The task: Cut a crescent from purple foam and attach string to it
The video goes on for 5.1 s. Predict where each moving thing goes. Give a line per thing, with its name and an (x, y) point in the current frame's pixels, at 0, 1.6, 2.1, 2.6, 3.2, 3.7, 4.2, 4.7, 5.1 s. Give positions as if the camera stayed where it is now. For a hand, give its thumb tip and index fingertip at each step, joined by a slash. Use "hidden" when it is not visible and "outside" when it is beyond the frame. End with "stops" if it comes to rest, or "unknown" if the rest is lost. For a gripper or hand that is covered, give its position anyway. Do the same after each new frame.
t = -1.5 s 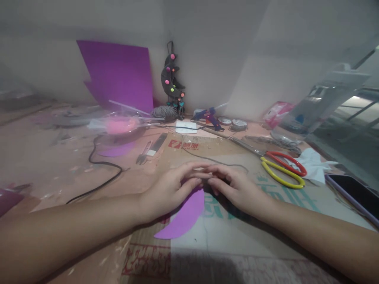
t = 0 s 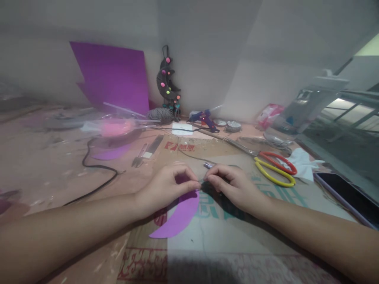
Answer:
gray string: (228, 166) (234, 192) (226, 190) (224, 189) (219, 188) (207, 181) (214, 185) (214, 182) (214, 187)
scissors with red and yellow handles: (261, 159) hidden hidden (267, 153) (252, 173) (241, 173) (239, 178) (237, 178) (234, 183)
left hand: (200, 183)/(196, 187) (192, 171)/(192, 178) (194, 172)/(199, 158) (193, 175)/(199, 168) (194, 173)/(196, 167) (192, 162)/(188, 157) (193, 170)/(190, 160) (196, 175)/(200, 170) (198, 173)/(197, 175)

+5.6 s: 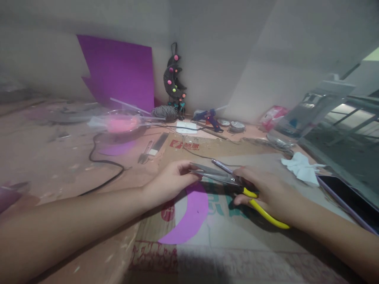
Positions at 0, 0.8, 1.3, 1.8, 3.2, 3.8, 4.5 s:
gray string: (222, 185) (226, 183) (230, 187) (228, 185) (229, 187) (227, 186) (226, 186)
scissors with red and yellow handles: (242, 186) (251, 173) (244, 164) stops
blue hot glue gun: (209, 118) (209, 118) (209, 118) (209, 116) (212, 120) (220, 114) (227, 112)
left hand: (201, 177)/(206, 176) (206, 172)/(205, 171) (206, 177)/(210, 176) (205, 178)/(211, 178) (205, 180)/(210, 181) (200, 160)/(207, 162) (214, 136)/(217, 129)
right hand: (232, 198)/(233, 182) (239, 177)/(240, 166) (242, 155)/(242, 154) (211, 124)/(213, 122) (220, 127)/(218, 122) (222, 125)/(222, 120) (226, 122)/(226, 117)

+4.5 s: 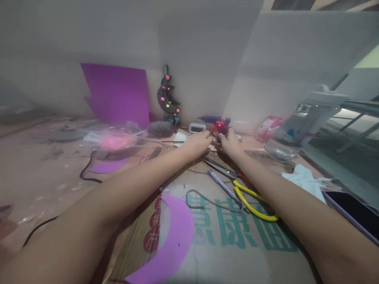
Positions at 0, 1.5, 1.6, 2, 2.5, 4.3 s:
purple foam crescent: (181, 235) (181, 235) (181, 235) (181, 235) (181, 235) (176, 248)
blue hot glue gun: (219, 124) (205, 134) stops
left hand: (208, 148)/(211, 141) (122, 120)/(122, 121) (120, 123)/(120, 123) (120, 119)/(122, 115) unknown
right hand: (220, 133)/(220, 128) (209, 142)/(210, 137) (209, 142)/(211, 137) (223, 126)/(220, 130) (221, 145)/(224, 147) (189, 246)/(175, 229)

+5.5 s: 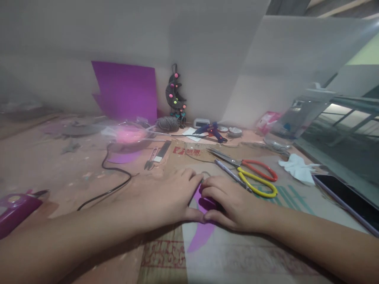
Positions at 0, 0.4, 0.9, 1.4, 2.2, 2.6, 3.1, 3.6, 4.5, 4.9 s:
purple foam crescent: (207, 221) (209, 222) (212, 221) (220, 183) (217, 218) (216, 222) (218, 228) (222, 230) (224, 224) (224, 224)
scissors with red and yellow handles: (242, 166) (242, 166) (242, 166) (242, 166) (242, 166) (243, 166) (248, 160) (254, 159) stops
lavender pen: (231, 174) (231, 174) (231, 174) (231, 174) (231, 174) (231, 174) (231, 174) (231, 174) (267, 135) (262, 148)
left hand: (209, 218)/(199, 188) (209, 216)/(199, 194) (203, 209)/(200, 190) (201, 172)/(194, 183) (203, 186)/(198, 194) (201, 186)/(202, 192) (202, 192)/(208, 193) (205, 195)/(201, 201) (206, 195)/(202, 202) (206, 195)/(205, 202)
right hand: (204, 219)/(204, 204) (205, 212)/(202, 204) (207, 200)/(204, 192) (220, 174)/(220, 173) (246, 157)/(242, 155) (257, 169)/(255, 164) (253, 168)/(244, 153) (260, 164)/(254, 158) (255, 129)/(259, 141) unknown

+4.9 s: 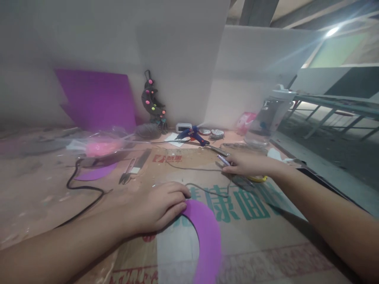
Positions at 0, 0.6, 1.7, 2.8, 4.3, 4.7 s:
gray string: (213, 192) (212, 170) (193, 180) (190, 187) (195, 176) (197, 176)
lavender pen: (235, 149) (233, 171) stops
left hand: (184, 204)/(184, 211) (185, 202)/(184, 209) (186, 195)/(187, 205) (189, 204)/(187, 206) (184, 191)/(184, 203) (183, 189)/(184, 199)

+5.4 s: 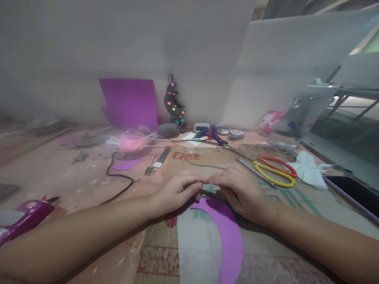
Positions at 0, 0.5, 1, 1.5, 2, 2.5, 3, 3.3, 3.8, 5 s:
purple foam crescent: (230, 227) (230, 227) (230, 227) (230, 231) (221, 226) (221, 227) (211, 205) (206, 199) (198, 201) (202, 203)
gray string: (207, 181) (212, 178) (206, 186) (210, 183) (216, 168) (215, 168) (223, 169) (223, 169) (217, 168) (222, 176)
blue hot glue gun: (211, 134) (211, 134) (211, 134) (211, 134) (211, 134) (211, 134) (211, 134) (211, 134) (211, 134) (235, 109)
left hand: (204, 188)/(209, 187) (203, 190)/(209, 189) (205, 192)/(211, 187) (205, 194)/(207, 194) (204, 198)/(211, 192) (212, 217)/(205, 196) (205, 182)/(203, 174) (204, 177)/(198, 187) (202, 176)/(189, 187) (204, 181)/(193, 191)
right hand: (219, 185)/(210, 186) (221, 171)/(215, 172) (218, 180)/(210, 182) (223, 174)/(217, 176) (232, 173)/(219, 164) (223, 174)/(213, 170) (209, 187)/(222, 203) (210, 184)/(221, 203) (216, 171)/(224, 186) (221, 122)/(218, 127)

